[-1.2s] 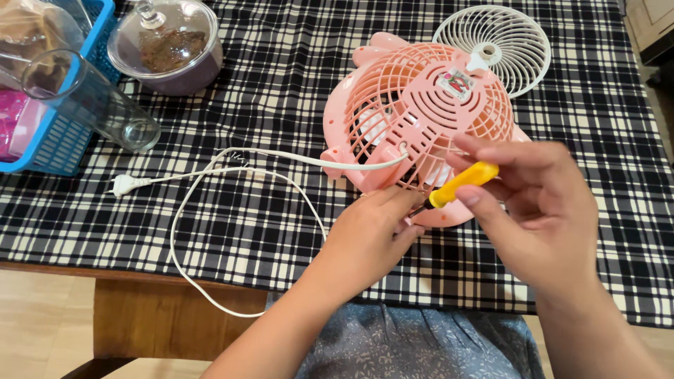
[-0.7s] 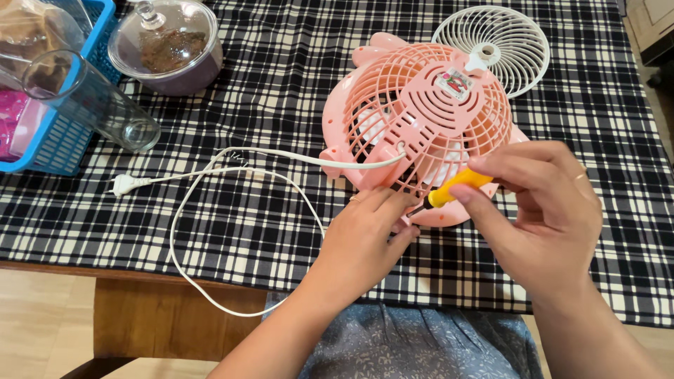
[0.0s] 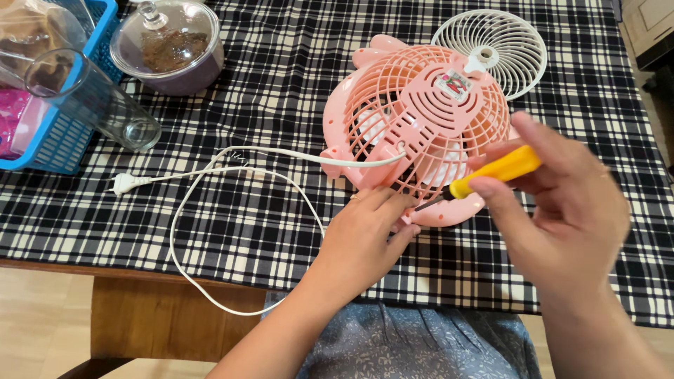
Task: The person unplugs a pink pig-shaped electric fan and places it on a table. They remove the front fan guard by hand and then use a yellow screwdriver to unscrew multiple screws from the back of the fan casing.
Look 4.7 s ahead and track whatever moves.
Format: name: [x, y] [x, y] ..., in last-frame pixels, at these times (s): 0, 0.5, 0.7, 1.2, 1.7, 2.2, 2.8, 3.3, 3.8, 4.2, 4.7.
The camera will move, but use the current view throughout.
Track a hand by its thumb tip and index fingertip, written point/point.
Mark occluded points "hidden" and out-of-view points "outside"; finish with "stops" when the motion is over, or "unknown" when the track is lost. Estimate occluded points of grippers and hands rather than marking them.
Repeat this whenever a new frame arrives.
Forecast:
yellow screwdriver: [479, 180] [462, 184] [459, 184] [442, 188] [473, 179] [454, 182] [443, 185] [457, 182] [444, 192] [440, 197] [460, 183]
left hand: [415, 231]/[412, 203] [413, 228]/[407, 202] [410, 227]/[405, 203] [410, 228]/[403, 205] [407, 224]/[402, 212] [409, 226]/[404, 205] stops
right hand: [478, 179]/[518, 117] [461, 183]/[485, 129] [454, 184]/[473, 132] [447, 196]/[454, 141] [490, 177]/[521, 126] [466, 185]/[482, 142] [446, 196]/[460, 142] [459, 190]/[482, 135] [472, 190]/[464, 163] [459, 198]/[446, 164] [482, 182]/[479, 144]

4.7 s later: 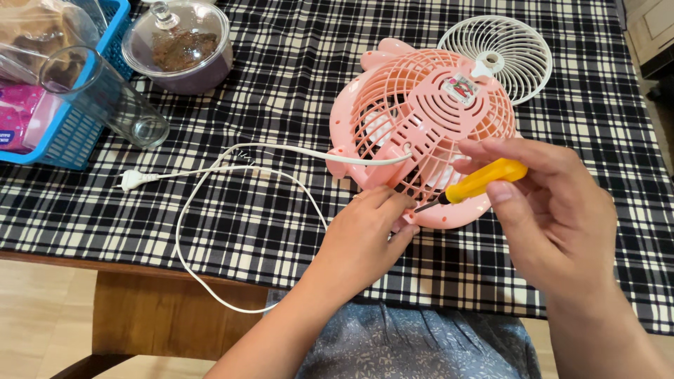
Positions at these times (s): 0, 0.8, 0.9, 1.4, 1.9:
yellow screwdriver: [472, 185] [451, 197] [450, 197] [461, 188] [495, 178]
left hand: [414, 230]/[411, 206] [410, 231]/[411, 209] [412, 230]/[410, 208] [410, 230]/[409, 208] [397, 215]/[391, 204]
right hand: [494, 184]/[494, 147] [460, 200]/[464, 159] [461, 198]/[469, 158] [478, 189]/[484, 150] [526, 178]/[548, 142]

